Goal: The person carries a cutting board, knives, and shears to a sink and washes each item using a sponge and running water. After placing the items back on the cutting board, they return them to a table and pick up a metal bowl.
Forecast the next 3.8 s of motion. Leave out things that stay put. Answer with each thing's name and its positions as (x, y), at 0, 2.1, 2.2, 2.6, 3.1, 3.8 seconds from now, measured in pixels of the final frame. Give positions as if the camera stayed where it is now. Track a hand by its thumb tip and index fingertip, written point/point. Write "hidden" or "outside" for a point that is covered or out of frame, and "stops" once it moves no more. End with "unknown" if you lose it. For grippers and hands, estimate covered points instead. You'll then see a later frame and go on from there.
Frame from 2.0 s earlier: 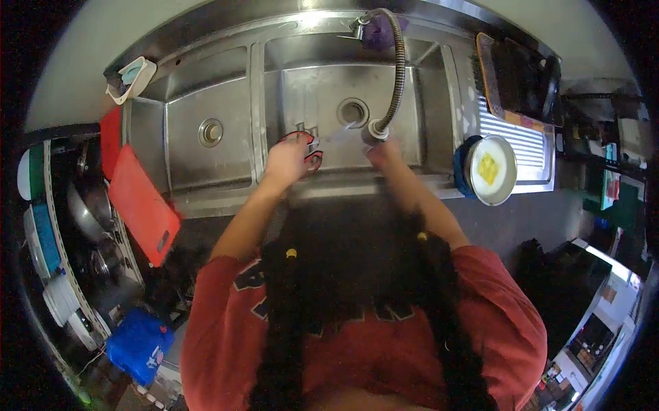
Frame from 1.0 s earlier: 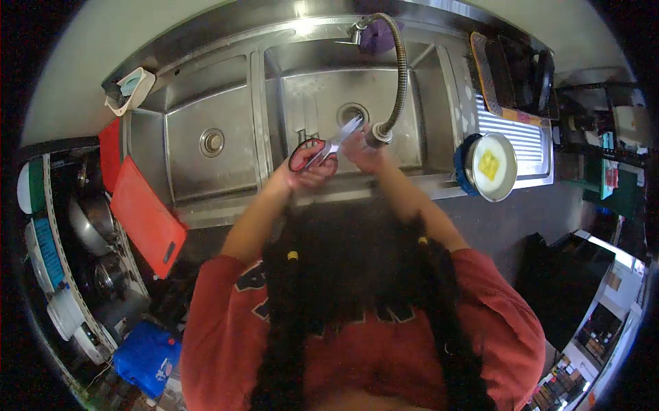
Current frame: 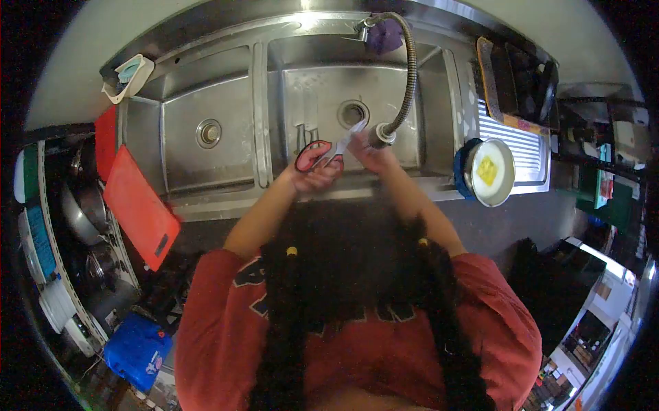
red-handled kitchen shears: (333, 151) (360, 138) (360, 141) (371, 127) (297, 140) (126, 205)
steel knife with dimpled blade: (313, 120) (313, 120) (313, 120) (313, 120) (313, 120) (317, 135)
left hand: (327, 143)/(332, 161) (360, 133)/(365, 144) (366, 128)/(371, 136) (369, 140)/(363, 140) (317, 146)/(314, 143) (131, 204)/(129, 210)
right hand: (366, 129)/(363, 126) (386, 128)/(376, 126) (380, 130)/(372, 128) (374, 130)/(365, 133) (343, 142)/(338, 144) (310, 142)/(318, 143)

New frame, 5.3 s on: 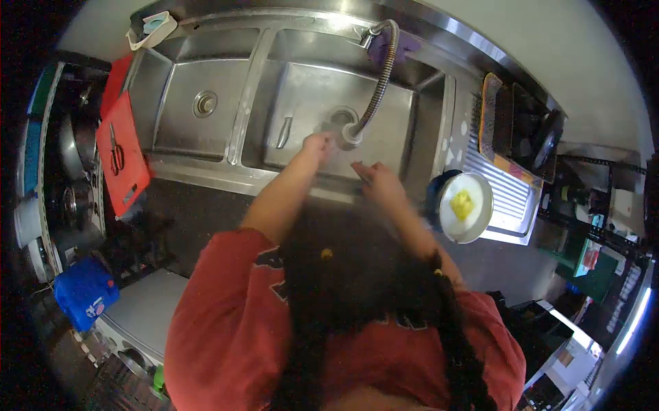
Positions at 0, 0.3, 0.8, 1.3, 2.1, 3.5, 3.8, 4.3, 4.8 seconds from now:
steel knife with dimpled blade: (343, 152) (338, 146) (343, 153) (326, 138) (338, 121) (115, 129) (114, 129) (118, 143) (118, 143)
steel knife with smooth blade: (287, 117) (287, 117) (287, 117) (287, 117) (287, 117) (287, 119) (289, 107) (333, 125) (341, 150)
left hand: (327, 129)/(330, 129) (341, 142)/(346, 143) (316, 124)/(317, 124) (306, 125)/(311, 133) (343, 132)/(348, 133) (123, 147)/(117, 145) (124, 144)/(114, 143) (287, 120)/(291, 116) (343, 132)/(341, 134)
right hand: (365, 185)/(357, 160) (358, 180)/(352, 157) (378, 193)/(369, 171) (348, 150)/(338, 148) (333, 140)/(331, 138) (277, 125)/(291, 122) (280, 121)/(293, 118) (330, 155)/(336, 136) (355, 175)/(345, 154)

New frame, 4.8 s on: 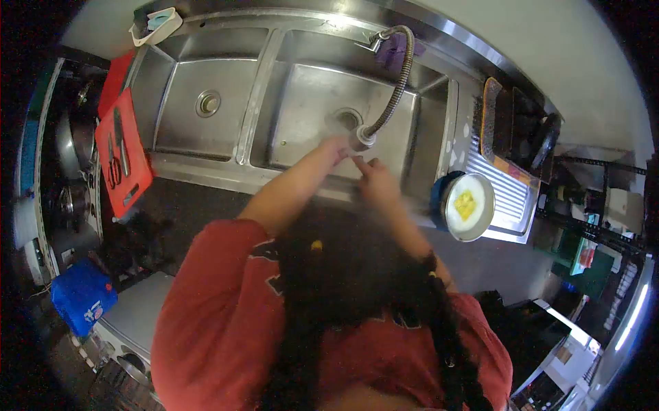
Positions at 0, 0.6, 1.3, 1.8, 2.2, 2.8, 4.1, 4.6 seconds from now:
steel knife with smooth blade: (350, 151) (356, 148) (349, 151) (370, 159) (325, 116) hidden (112, 142) (103, 150)
left hand: (351, 134)/(349, 135) (316, 113)/(318, 114) (338, 133)/(340, 132) (311, 110)/(313, 113) (334, 123)/(342, 130) (350, 134)/(357, 135) (133, 155)/(119, 147) (117, 159)/(109, 157)
right hand: (366, 175)/(356, 155) (383, 184)/(374, 162) (369, 159)/(360, 161) (388, 165)/(379, 165) (333, 137)/(334, 131) (367, 57)/(368, 43) (391, 126)/(397, 119) (316, 169)/(320, 163)

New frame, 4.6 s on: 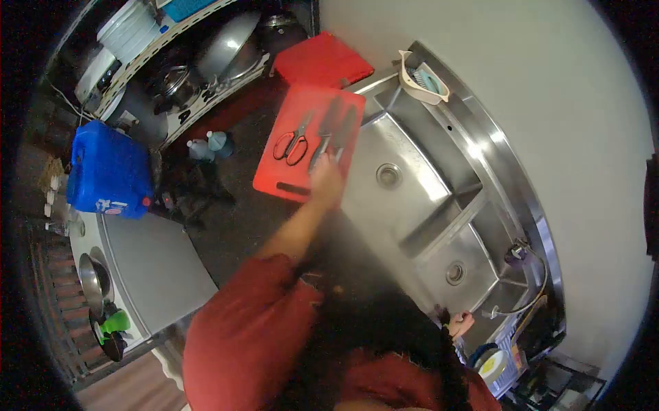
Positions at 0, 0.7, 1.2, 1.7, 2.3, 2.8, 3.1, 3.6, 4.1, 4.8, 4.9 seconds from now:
steel knife with smooth blade: (340, 142) (74, 252) stops
red cutting board with handle slot: (310, 143) (318, 145) (282, 194) (142, 300) (69, 320) (61, 278) (67, 271) (75, 266) stops
left hand: (339, 163)/(330, 149) (265, 159)/(265, 169) (259, 246)/(258, 240) (154, 358)/(148, 346) (77, 349)/(75, 343) (63, 301)/(63, 298) (67, 291)/(68, 288) (78, 282)/(80, 278) (59, 289)/(58, 284) (53, 330)/(54, 325) (59, 337)/(58, 331)
right hand: (459, 311)/(464, 309) (348, 166)/(345, 169) (322, 187)/(323, 190) (145, 272)/(149, 270) (81, 285)/(84, 286) (79, 250)/(81, 246) (82, 261)/(79, 253) (89, 259)/(89, 254) (82, 251)/(83, 249) (88, 264)/(90, 261) (94, 261)/(95, 258)

